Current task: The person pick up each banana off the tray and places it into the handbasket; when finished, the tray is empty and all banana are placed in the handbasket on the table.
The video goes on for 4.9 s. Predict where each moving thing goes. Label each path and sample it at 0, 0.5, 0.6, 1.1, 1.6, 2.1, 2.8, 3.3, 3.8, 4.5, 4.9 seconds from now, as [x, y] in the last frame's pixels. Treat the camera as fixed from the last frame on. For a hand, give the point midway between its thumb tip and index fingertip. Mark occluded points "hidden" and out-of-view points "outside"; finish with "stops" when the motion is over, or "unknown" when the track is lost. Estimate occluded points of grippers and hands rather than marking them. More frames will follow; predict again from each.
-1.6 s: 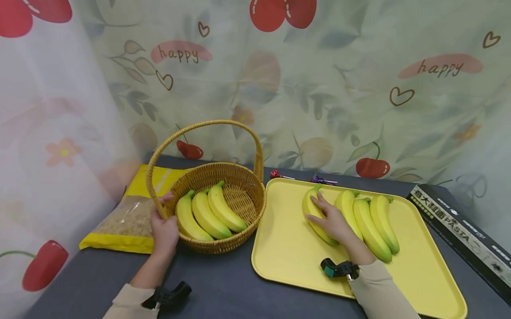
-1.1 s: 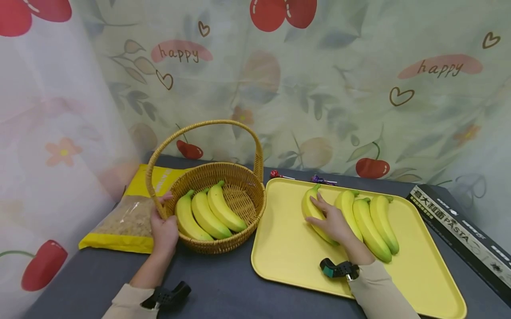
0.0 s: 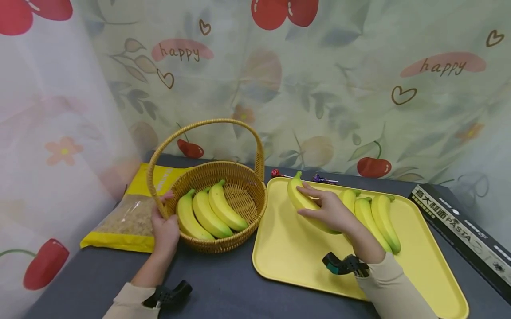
yellow banana: [304, 206] [289, 213] [284, 213] [254, 200] [238, 192] [233, 191] [232, 195] stops
right hand: [296, 198] [280, 207] [277, 208] [245, 195] [228, 183] [225, 184] [228, 192] [226, 193] [226, 192] [250, 186] [279, 194]

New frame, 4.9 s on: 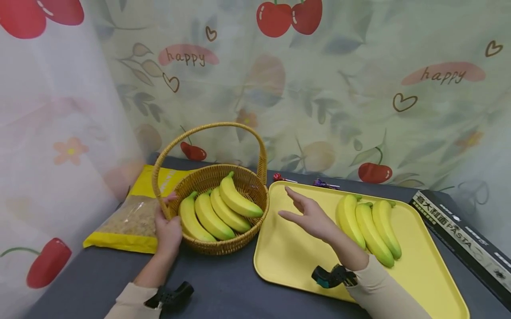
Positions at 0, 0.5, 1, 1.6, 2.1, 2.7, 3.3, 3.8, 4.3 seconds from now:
yellow banana: [347, 221] [347, 221] [346, 219] [342, 221] [337, 220] [337, 220] [329, 211] [314, 207] [287, 202]

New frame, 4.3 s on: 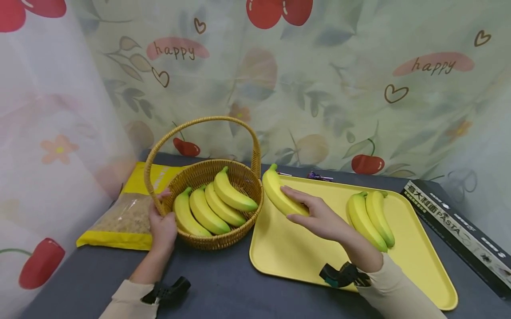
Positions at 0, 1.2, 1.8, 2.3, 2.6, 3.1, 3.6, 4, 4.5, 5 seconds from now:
yellow banana: [279, 197] [221, 188] [212, 192] [210, 195] stops
right hand: [283, 200] [221, 185] [211, 188] [212, 193] [212, 196] [213, 196] [229, 191] [257, 190] [297, 192] [335, 190]

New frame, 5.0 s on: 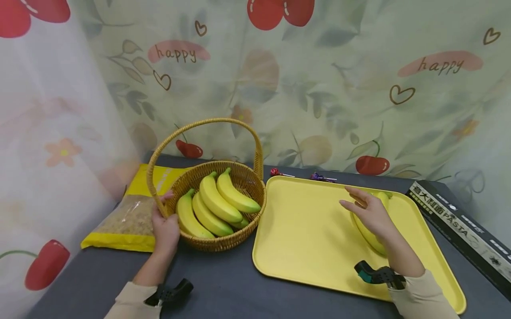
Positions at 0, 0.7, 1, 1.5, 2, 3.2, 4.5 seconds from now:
yellow banana: [364, 229] [364, 229] [365, 228] [354, 226] [351, 222] [353, 218] [305, 199]
right hand: [339, 192] [357, 197] [355, 201] [346, 208] [342, 208] [345, 206] [299, 197]

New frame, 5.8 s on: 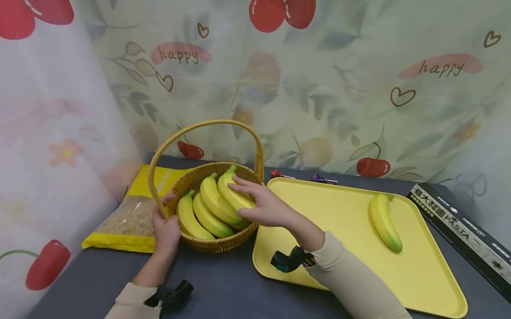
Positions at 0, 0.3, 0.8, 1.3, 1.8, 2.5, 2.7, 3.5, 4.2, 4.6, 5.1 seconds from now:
yellow banana: [234, 196] [216, 198] [198, 205] [193, 204] [190, 205] [192, 209] [196, 215] stops
right hand: [234, 196] [216, 193] [193, 196] [188, 199] [190, 206] [192, 203] [200, 198] [293, 189] [363, 192] [378, 200] [376, 207]

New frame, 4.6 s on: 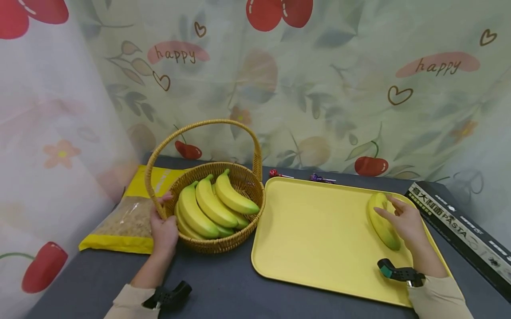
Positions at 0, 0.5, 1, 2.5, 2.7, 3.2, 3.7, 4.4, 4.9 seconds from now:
yellow banana: [379, 222] [379, 221] [377, 220] [302, 213] [286, 212] [230, 196] [189, 199] [176, 208] [179, 209]
right hand: [376, 199] [374, 206] [373, 206] [301, 208] [287, 208] [232, 193] [189, 188] [177, 194] [181, 194]

